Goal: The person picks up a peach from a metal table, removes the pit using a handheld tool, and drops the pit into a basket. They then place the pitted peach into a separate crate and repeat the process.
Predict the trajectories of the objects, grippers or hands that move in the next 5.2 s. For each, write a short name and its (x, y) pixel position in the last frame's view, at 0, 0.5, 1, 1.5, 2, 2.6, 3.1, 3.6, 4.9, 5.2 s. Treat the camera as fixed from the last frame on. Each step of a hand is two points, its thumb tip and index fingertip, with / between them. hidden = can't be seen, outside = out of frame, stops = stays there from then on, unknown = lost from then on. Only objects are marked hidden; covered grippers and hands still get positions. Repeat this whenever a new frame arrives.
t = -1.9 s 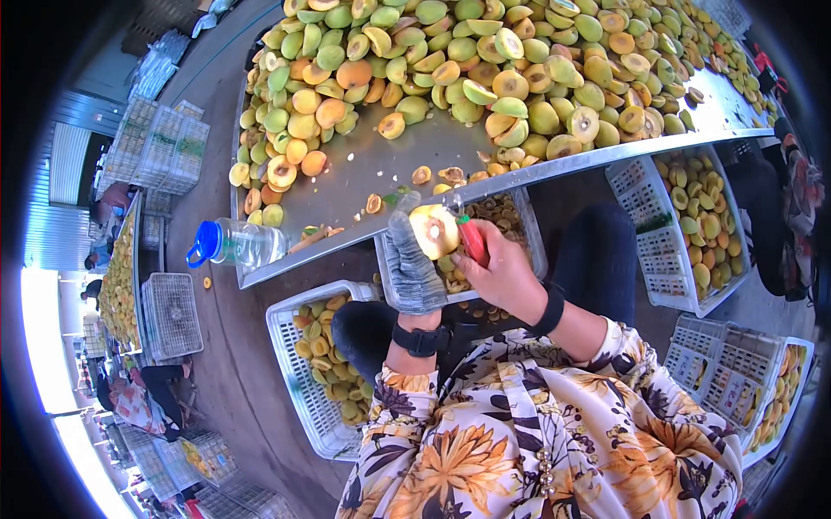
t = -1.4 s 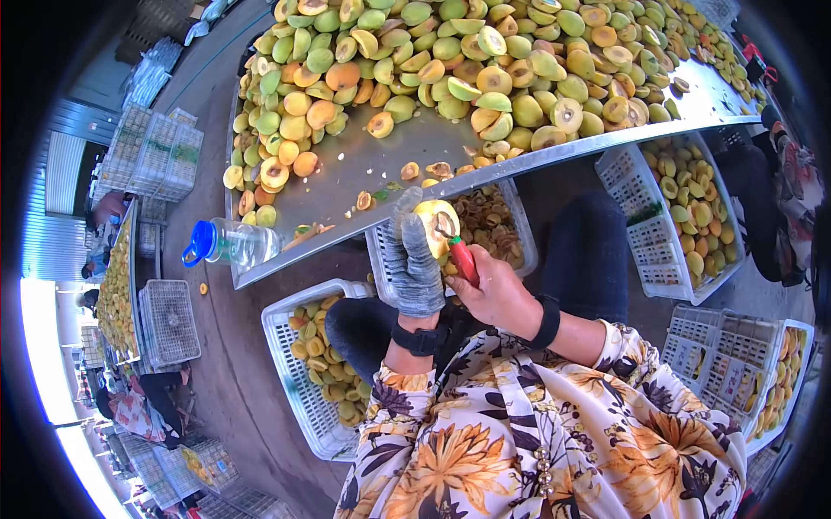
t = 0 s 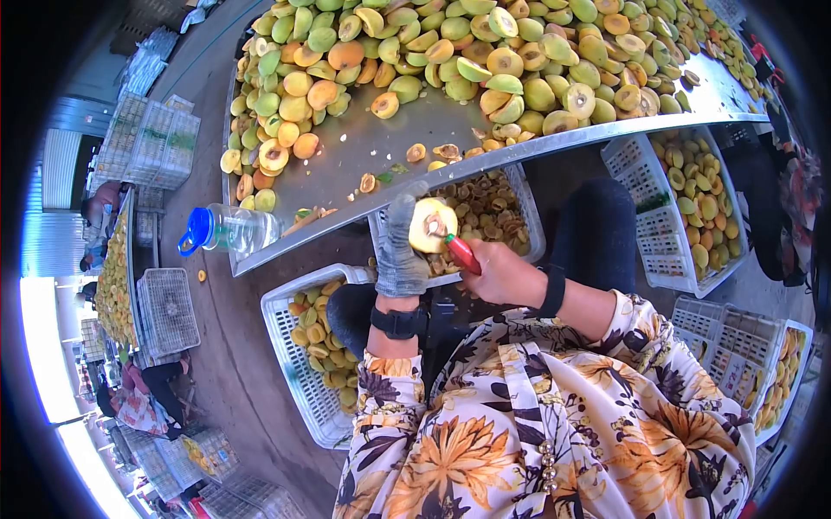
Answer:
red-handled pitting tool: (461, 253) (457, 262) (449, 267) (447, 273) (441, 261) (482, 232) (517, 211) (494, 144) (463, 269) (454, 262)
pale yellow peach half: (432, 224) (442, 226) (440, 232) (436, 236) (432, 221) (326, 324) hidden hidden hidden hidden
small orange peach half: (384, 105) (384, 105) (384, 105) (384, 105) (384, 105) (384, 105) (384, 105) (442, 148) (445, 236) (432, 231)
left hand: (404, 205)/(419, 193) (419, 201)/(425, 195) (417, 206)/(430, 196) (414, 211)/(443, 202) (403, 199)/(429, 189) (326, 306)/(314, 298) (389, 106)/(368, 94) (446, 141)/(432, 121) (422, 211)/(434, 209) (405, 209)/(423, 204)
right hand: (463, 274)/(463, 261) (458, 286)/(459, 268) (450, 308)/(440, 303) (445, 308)/(434, 301) (447, 290)/(438, 284) (478, 261)/(478, 239) (509, 236)/(508, 199) (474, 164)/(484, 139) (466, 294)/(471, 275) (462, 286)/(465, 267)

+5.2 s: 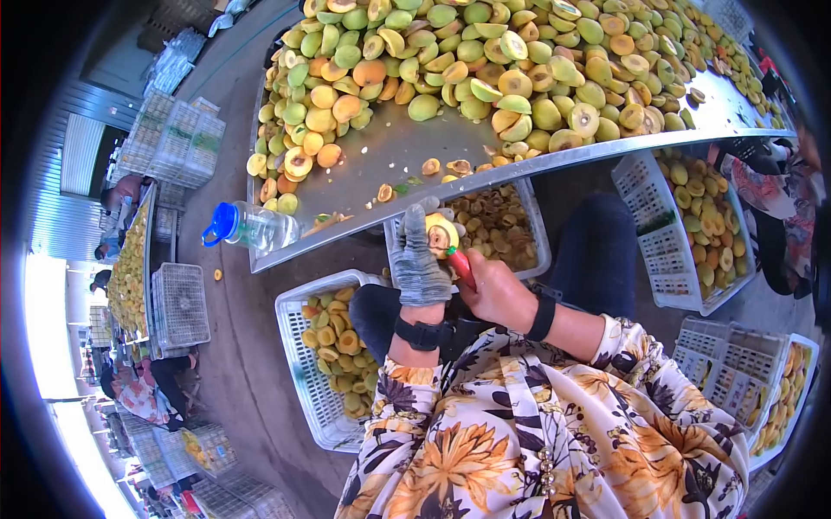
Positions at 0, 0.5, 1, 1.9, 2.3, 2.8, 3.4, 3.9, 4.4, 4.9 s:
red-handled pitting tool: (460, 265) (460, 271) (458, 249) (455, 272) (454, 283) (457, 294) (444, 307) (455, 268) (465, 258) (526, 222)
small orange peach half: (440, 235) (441, 239) (420, 231) (437, 244) (434, 255) (436, 268) (427, 275) (408, 270) (337, 318) hidden
left hand: (416, 212)/(433, 210) (415, 213)/(432, 210) (381, 208)/(421, 203) (408, 217)/(431, 216) (423, 223)/(436, 230) (426, 237)/(437, 243) (413, 241)/(433, 253) (373, 252)/(408, 246) (327, 308)/(331, 297) (483, 127)/(478, 96)
right hand: (466, 287)/(469, 269) (465, 293)/(469, 276) (457, 271)/(462, 254) (459, 295)/(464, 276) (462, 306)/(461, 290) (466, 323)/(461, 316) (453, 341)/(446, 335) (450, 302)/(445, 293) (465, 281)/(470, 254) (522, 238)/(523, 216)

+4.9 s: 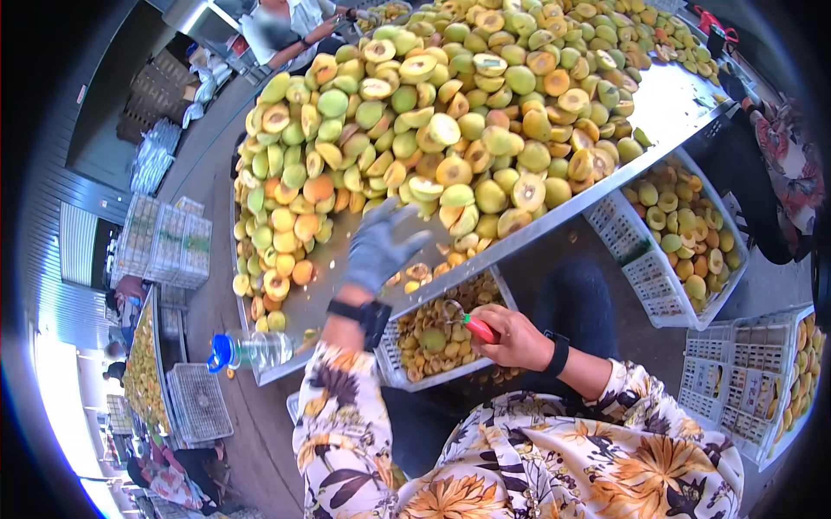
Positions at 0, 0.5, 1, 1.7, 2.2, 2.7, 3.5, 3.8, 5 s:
red-handled pitting tool: (478, 328) (492, 290) (471, 322) (457, 332) (452, 337) (452, 349) (444, 350) (449, 355) (604, 387)
left hand: (421, 242)/(411, 210) (475, 158)/(459, 126) (379, 239)/(367, 223) (398, 215)/(375, 198) (271, 227)/(261, 227) (340, 256)/(327, 240) (275, 280)/(262, 292) (301, 271)/(302, 269) (338, 440)/(340, 426)
right hand: (476, 344)/(475, 323) (482, 307)/(483, 283) (468, 339)/(465, 316) (457, 345)/(452, 324) (453, 349)/(451, 330) (453, 362)/(449, 341) (447, 361)/(445, 347) (449, 366)/(449, 354) (585, 398)/(591, 380)

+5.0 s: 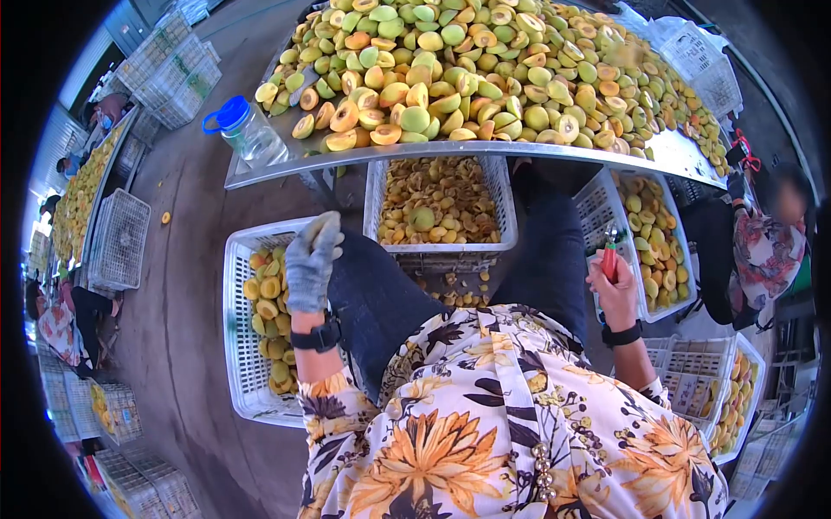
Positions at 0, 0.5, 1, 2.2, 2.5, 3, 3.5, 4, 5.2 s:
red-handled pitting tool: (609, 261) (547, 250) (501, 235) (483, 224) (480, 218) (494, 190) (486, 185) (465, 214) (453, 238)
green-skinned peach half: (422, 218) (425, 214) (428, 210) (306, 277) hidden hidden hidden hidden hidden
orange-yellow peach half: (386, 134) (386, 134) (386, 134) (386, 134) (386, 134) (440, 168) (462, 201) (435, 208) (438, 212)
left hand: (333, 224)/(334, 218) (420, 223)/(420, 208) (431, 217)/(415, 199) (305, 255)/(281, 251) (397, 132)/(374, 112) (457, 168)/(439, 151) (434, 176)/(461, 182) (412, 188)/(428, 191) (440, 184)/(446, 188)
right hand: (592, 266)/(597, 254) (533, 260)/(536, 244) (499, 243)/(502, 231) (472, 233)/(477, 225) (470, 229)/(475, 222) (479, 205)/(484, 178) (467, 200)/(465, 191) (454, 226)/(466, 214) (456, 249)/(457, 239)

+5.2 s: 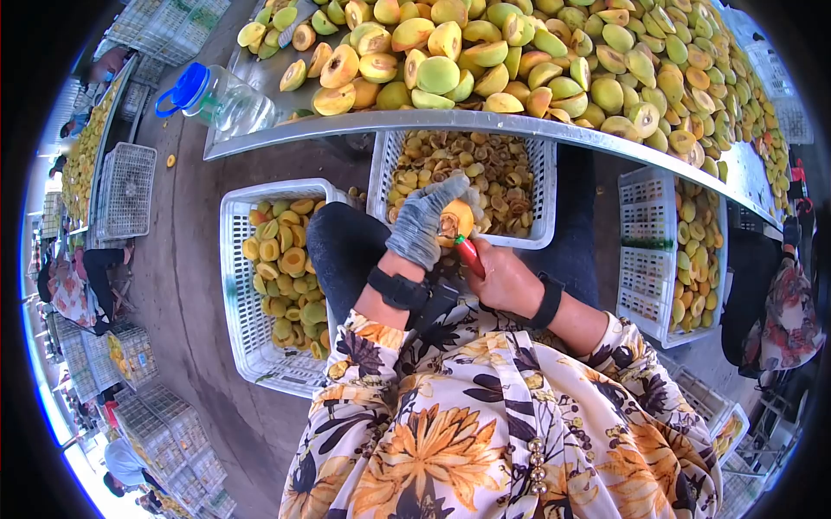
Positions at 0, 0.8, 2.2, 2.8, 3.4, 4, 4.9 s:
red-handled pitting tool: (469, 256) (466, 232) (505, 220) (482, 173) (472, 210) (460, 219) (453, 231)
orange-yellow peach half: (454, 221) (456, 193) hidden hidden hidden hidden hidden
yellow peach half: (334, 99) (334, 99) (336, 92) (443, 170) (469, 168) (441, 186) (450, 199)
left hand: (460, 187)/(469, 189) (441, 136)/(470, 159) (355, 107)/(319, 59) (397, 142)/(436, 146) (458, 154)/(437, 126) (429, 143)/(447, 149) (444, 165)/(452, 162)
right hand: (470, 271)/(474, 257) (447, 256)/(450, 263) (489, 238)/(499, 221) (450, 187)/(453, 174) (460, 228)/(476, 212) (460, 239)/(462, 228) (458, 253)/(461, 231)

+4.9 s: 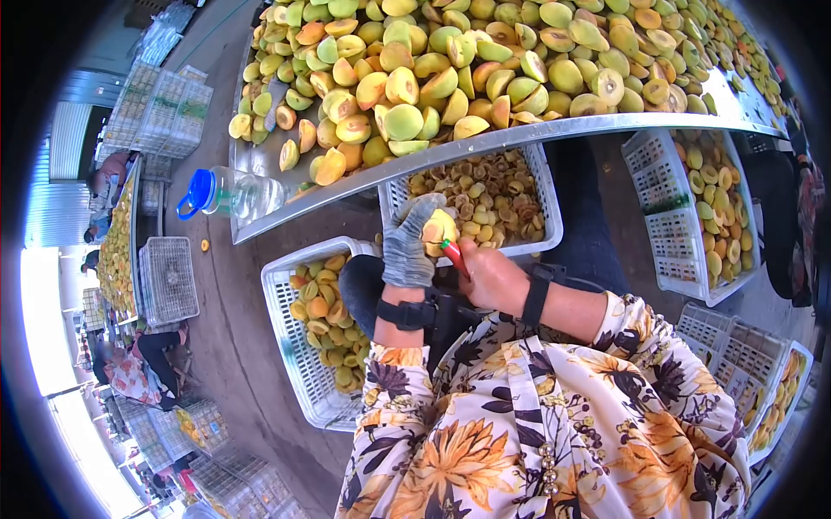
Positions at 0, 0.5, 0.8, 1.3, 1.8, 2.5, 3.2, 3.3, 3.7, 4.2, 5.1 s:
red-handled pitting tool: (454, 257) (469, 227) (460, 233) (524, 172) (484, 209) (474, 249) (480, 248) (480, 249) (471, 265) (467, 260) (459, 277)
yellow peach half: (440, 231) (435, 220) (449, 230) (444, 254) (452, 232) (440, 235) (459, 222) (460, 222) (456, 237) (451, 233) (444, 250)
left hand: (424, 204)/(433, 198) (403, 197)/(425, 191) (431, 211)/(450, 208) (417, 218)/(446, 222) (428, 217)/(444, 197) (416, 214)/(431, 212) (436, 207)/(443, 194) (437, 207)/(445, 195) (437, 208)/(453, 207) (432, 204)/(441, 201) (440, 224)/(460, 225)
right hand: (464, 275)/(461, 255) (453, 256)/(466, 217) (455, 258)/(464, 225) (507, 188)/(523, 178) (454, 232)/(458, 223) (466, 270)/(474, 243) (471, 266)/(485, 253) (471, 266)/(485, 251) (476, 280)/(480, 266) (469, 281)/(468, 267) (463, 307)/(458, 300)

